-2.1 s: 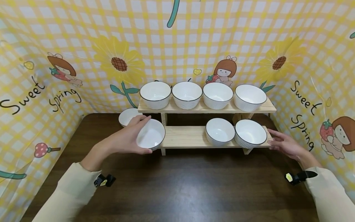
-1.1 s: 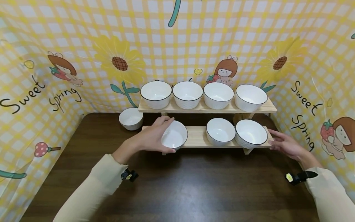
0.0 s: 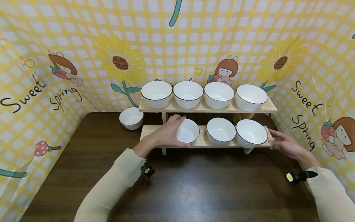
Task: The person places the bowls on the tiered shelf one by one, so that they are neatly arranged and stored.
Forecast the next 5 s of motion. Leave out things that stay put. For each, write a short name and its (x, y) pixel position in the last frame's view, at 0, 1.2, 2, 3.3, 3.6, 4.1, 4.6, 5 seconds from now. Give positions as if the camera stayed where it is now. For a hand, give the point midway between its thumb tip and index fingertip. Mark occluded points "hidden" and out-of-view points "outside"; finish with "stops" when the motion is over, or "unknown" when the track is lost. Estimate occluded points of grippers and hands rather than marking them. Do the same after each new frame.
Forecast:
left hand: (182, 129) (185, 129) (188, 135) (156, 142) (146, 137) (134, 128) (130, 120) (129, 117)

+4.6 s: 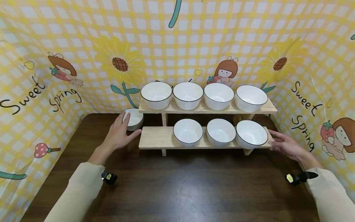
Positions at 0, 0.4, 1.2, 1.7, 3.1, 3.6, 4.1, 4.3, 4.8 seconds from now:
white bowl with dark rim: (131, 119) (132, 119) (132, 118) (132, 118) (126, 121) (123, 122) (123, 125) (124, 126) (129, 130)
left hand: (130, 121) (129, 118) (130, 114) (130, 116) (123, 118) (121, 119) (120, 122) (121, 123) (126, 127)

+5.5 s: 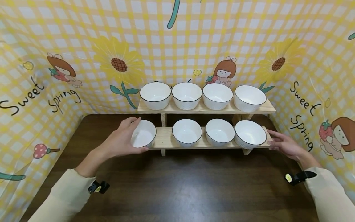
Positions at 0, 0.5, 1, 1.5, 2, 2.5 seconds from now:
white bowl with dark rim: (143, 134) (150, 134) (157, 133) stops

